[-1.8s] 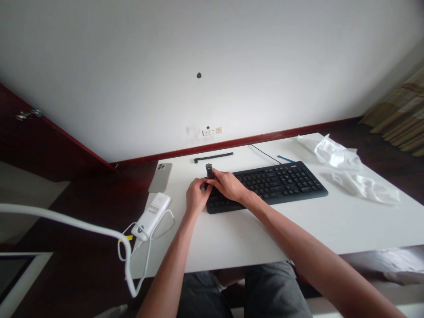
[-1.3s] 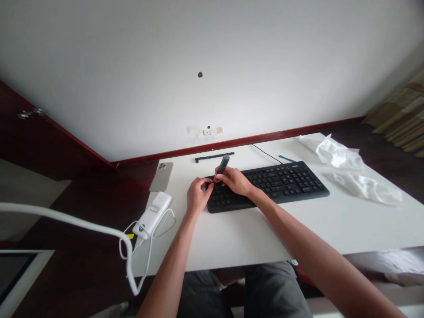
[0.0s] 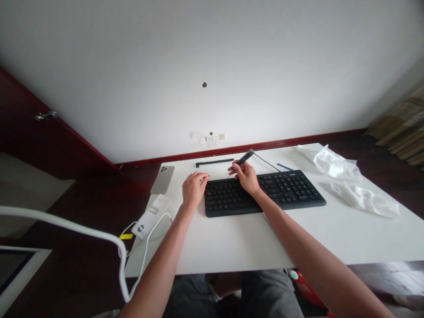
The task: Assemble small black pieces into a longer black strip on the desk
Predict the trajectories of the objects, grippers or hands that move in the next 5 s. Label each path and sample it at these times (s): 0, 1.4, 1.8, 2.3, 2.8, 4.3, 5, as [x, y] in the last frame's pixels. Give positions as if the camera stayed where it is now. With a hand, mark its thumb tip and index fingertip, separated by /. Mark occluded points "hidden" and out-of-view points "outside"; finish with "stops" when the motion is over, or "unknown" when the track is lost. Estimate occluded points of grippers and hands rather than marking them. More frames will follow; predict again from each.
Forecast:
small black keycap: [202, 180] [200, 167] stops
left hand: [207, 177]/[210, 176] [201, 171]/[201, 172] [201, 170]/[201, 169] [201, 171]/[201, 168] [199, 171]/[199, 169] stops

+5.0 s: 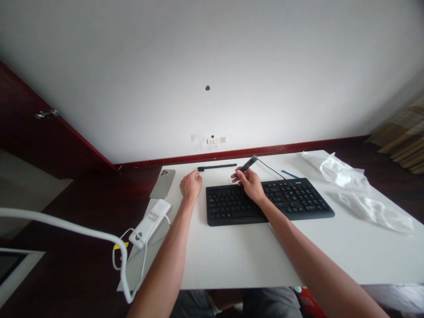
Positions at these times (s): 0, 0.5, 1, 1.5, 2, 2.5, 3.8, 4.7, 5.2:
black pen-like prying tool: [247, 165] [247, 166] [246, 166] [233, 175] [233, 176] [232, 176] [221, 181] [230, 179] [237, 173]
left hand: [198, 177]/[200, 173] [202, 177]/[204, 173] [201, 177]/[203, 173] [205, 187]/[212, 185] [213, 195]/[219, 193] [212, 197]/[219, 195] [213, 196]/[216, 195] [219, 197]/[220, 193] [220, 196]/[219, 194]
right hand: [237, 170]/[236, 171] [237, 170]/[236, 172] [236, 171]/[235, 172] [224, 183]/[224, 183] [223, 184]/[223, 182] [223, 184]/[223, 183] [218, 191]/[217, 190] [224, 187]/[222, 188] [229, 179]/[228, 179]

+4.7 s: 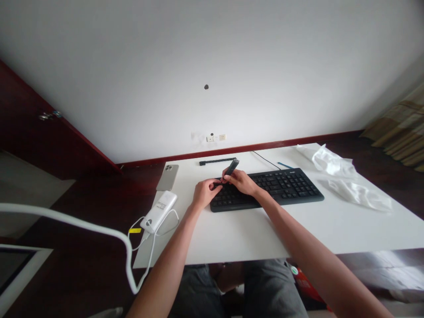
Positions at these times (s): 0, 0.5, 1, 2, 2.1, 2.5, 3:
black pen-like prying tool: [231, 169] [237, 164] stops
small black keycap: [217, 184] [217, 185] [216, 183] [211, 183] [210, 181] [212, 184] [208, 181]
left hand: [221, 186]/[221, 183] [221, 186]/[220, 184] [219, 183]/[219, 184] [215, 182]/[216, 183] [214, 181]/[216, 182] [213, 185]/[217, 184] [212, 180]/[215, 180]
right hand: [225, 176]/[223, 177] [229, 169]/[229, 170] stops

